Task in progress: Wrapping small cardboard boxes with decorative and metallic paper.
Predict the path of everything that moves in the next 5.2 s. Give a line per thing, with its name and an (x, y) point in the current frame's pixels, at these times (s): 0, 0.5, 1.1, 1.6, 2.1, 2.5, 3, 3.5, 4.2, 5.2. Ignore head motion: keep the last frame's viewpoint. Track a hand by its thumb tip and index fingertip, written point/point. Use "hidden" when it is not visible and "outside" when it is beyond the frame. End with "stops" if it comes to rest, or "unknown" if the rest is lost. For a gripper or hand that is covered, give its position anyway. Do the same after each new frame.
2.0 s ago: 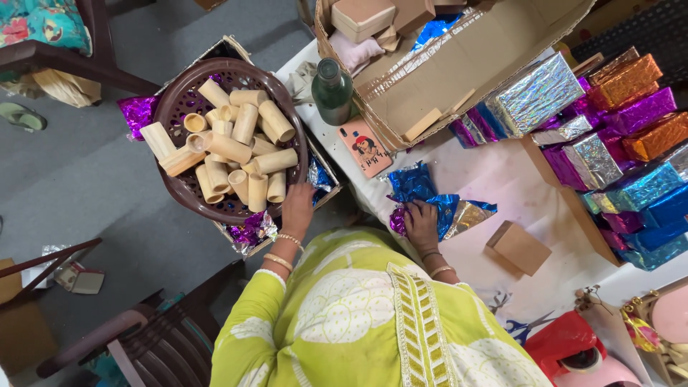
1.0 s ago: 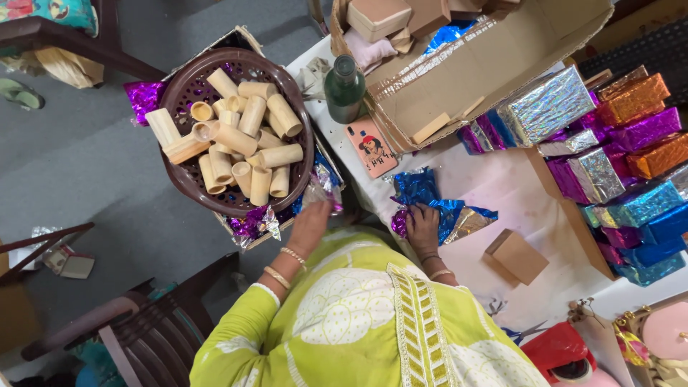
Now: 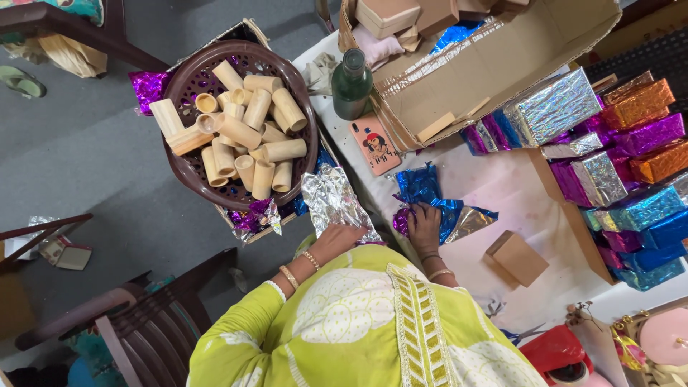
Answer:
blue and silver foil sheet: (443, 204) (443, 204) (443, 204) (460, 220) (464, 215) (461, 213) (457, 212) (455, 212) (466, 208) (457, 208)
silver foil sheet with magenta back: (335, 203) (351, 213) (384, 215) (440, 216) (418, 197) (404, 173) (309, 160) (293, 165) (292, 176) (314, 204)
small purple foil scrap: (402, 221) (402, 221) (402, 219) (438, 241) (446, 245) (442, 243) (437, 240) (436, 241) (461, 236) (464, 223)
left hand: (359, 242)/(366, 233) (369, 255)/(377, 254) (379, 258)/(388, 257) (406, 248)/(419, 249) (400, 225)/(410, 221) (388, 206)/(400, 196) (316, 199)/(320, 191) (308, 184)/(306, 175) (305, 183)/(302, 184) (403, 208)/(396, 198)
right hand: (409, 213)/(413, 204) (408, 214)/(411, 204) (402, 223)/(411, 207) (436, 241)/(442, 227) (446, 243)/(452, 232) (443, 241)/(450, 228) (439, 240)/(447, 226) (438, 242)/(445, 228) (456, 233)/(461, 225) (457, 232)/(466, 226)

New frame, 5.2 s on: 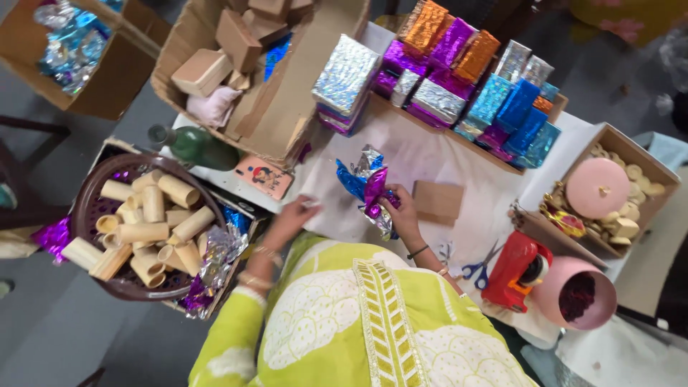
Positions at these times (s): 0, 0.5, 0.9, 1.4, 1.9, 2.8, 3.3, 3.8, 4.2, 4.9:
blue and silver foil sheet: (362, 181) (352, 190) (314, 195) (296, 185) (297, 203) (297, 203) (313, 186) (318, 184) (315, 183) (359, 161)
small purple foil scrap: (375, 189) (313, 199) (295, 209) (309, 183) (355, 201) (361, 219) (343, 222) (307, 233) (282, 239) (247, 265)
left hand: (319, 209)/(313, 204) (299, 202)/(302, 191) (288, 208)/(290, 199) (303, 191)/(310, 182) (355, 197)/(363, 195) (353, 221)/(357, 227) (337, 219)/(341, 222) (298, 234)/(304, 225) (270, 238)/(279, 226) (238, 274)/(234, 261)
right hand: (380, 199)/(384, 189) (388, 190)/(388, 182) (394, 184)/(395, 178) (394, 188)/(397, 182) (366, 204)/(365, 195) (351, 224)/(344, 199) (360, 193)/(355, 190) (351, 191)/(346, 191) (351, 189)/(345, 189) (392, 170)/(389, 166)

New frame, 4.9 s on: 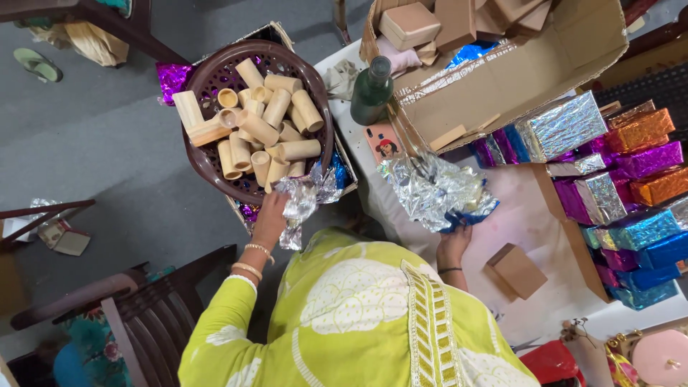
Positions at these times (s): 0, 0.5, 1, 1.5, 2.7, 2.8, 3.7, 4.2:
blue and silver foil sheet: (439, 191) (422, 215) (419, 219) (425, 217) (432, 231) (438, 240) (429, 234) (447, 226)
small purple foil scrap: (295, 210) (283, 203) (279, 197) hidden hidden hidden hidden hidden
left hand: (283, 212)/(288, 198) (289, 219)/(285, 221) (293, 210)/(289, 212) (272, 208)/(269, 207) (428, 200)/(437, 178) (438, 221)/(456, 203) (455, 249)/(469, 249) (476, 233)/(476, 225)
right hand: (462, 219)/(461, 214) (456, 236)/(456, 228) (455, 240)/(451, 235) (461, 246)/(464, 237) (464, 258)/(457, 254) (460, 258)/(452, 253) (444, 264)/(441, 260) (480, 269)/(495, 271)

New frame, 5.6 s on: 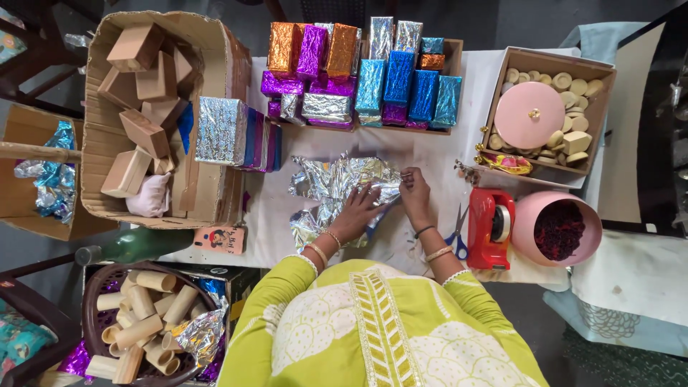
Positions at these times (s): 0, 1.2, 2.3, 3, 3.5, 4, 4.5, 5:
blue and silver foil sheet: (342, 193) (329, 203) (321, 202) (311, 200) (304, 201) (341, 189) stops
small brown cardboard box: (396, 191) (399, 187) (401, 199) (332, 207) (327, 213) (348, 212) (353, 218) (358, 214)
left hand: (369, 221)/(387, 203) (370, 227)/(383, 211) (371, 235)/(384, 219) (348, 263)/(354, 254) (288, 236)/(266, 229) (305, 191)/(303, 180) (337, 226)/(330, 203) (343, 236)/(334, 207)
right hand: (403, 181)/(405, 170) (394, 209)/(387, 170) (399, 211)/(409, 199) (344, 211)/(334, 203) (356, 199)/(347, 176) (385, 223)/(393, 209) (377, 230)/(381, 211) (367, 230)/(375, 192)

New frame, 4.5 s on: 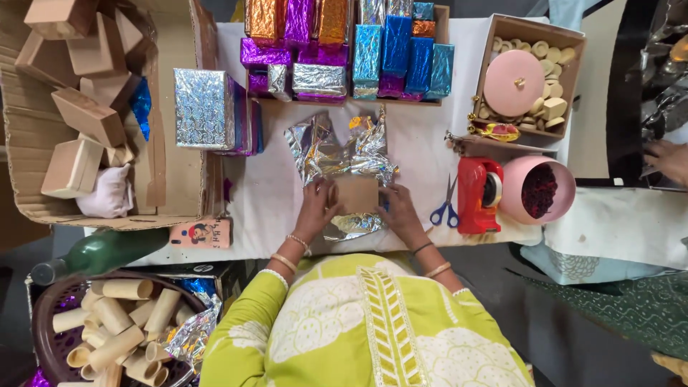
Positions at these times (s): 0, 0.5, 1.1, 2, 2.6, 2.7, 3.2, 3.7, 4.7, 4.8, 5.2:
blue and silver foil sheet: (344, 167) (343, 169) (346, 178) (354, 201) (355, 200) (356, 201) (354, 197) stops
left hand: (339, 204)/(332, 180) (343, 214)/(334, 184) (310, 155)/(287, 143) (348, 215)/(342, 205) (347, 216)/(356, 202) (349, 219)/(357, 204) (351, 218)/(363, 201) stops
right hand: (381, 206)/(386, 187) (368, 206)/(376, 167) (370, 152)/(385, 128) (389, 199)/(381, 198) (392, 210)/(384, 205) (391, 211)/(382, 205) (384, 212)/(379, 207) (409, 197)/(404, 194) (378, 202)/(372, 192) (378, 206)/(369, 194) (380, 211)/(369, 201)

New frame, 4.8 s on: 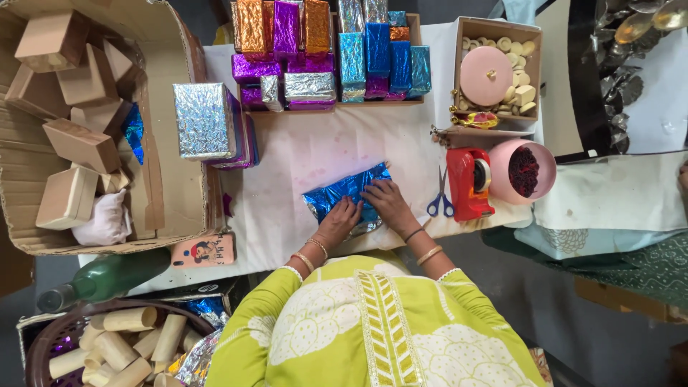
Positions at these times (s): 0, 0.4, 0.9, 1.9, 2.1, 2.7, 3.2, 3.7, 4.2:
left hand: (351, 216)/(359, 199) (349, 215)/(355, 201) (351, 207)/(351, 202) (353, 220)/(356, 203) (353, 222)/(357, 204) (363, 224)/(358, 203) (350, 208)/(352, 193) (350, 209)/(357, 189) (349, 203)/(354, 185)

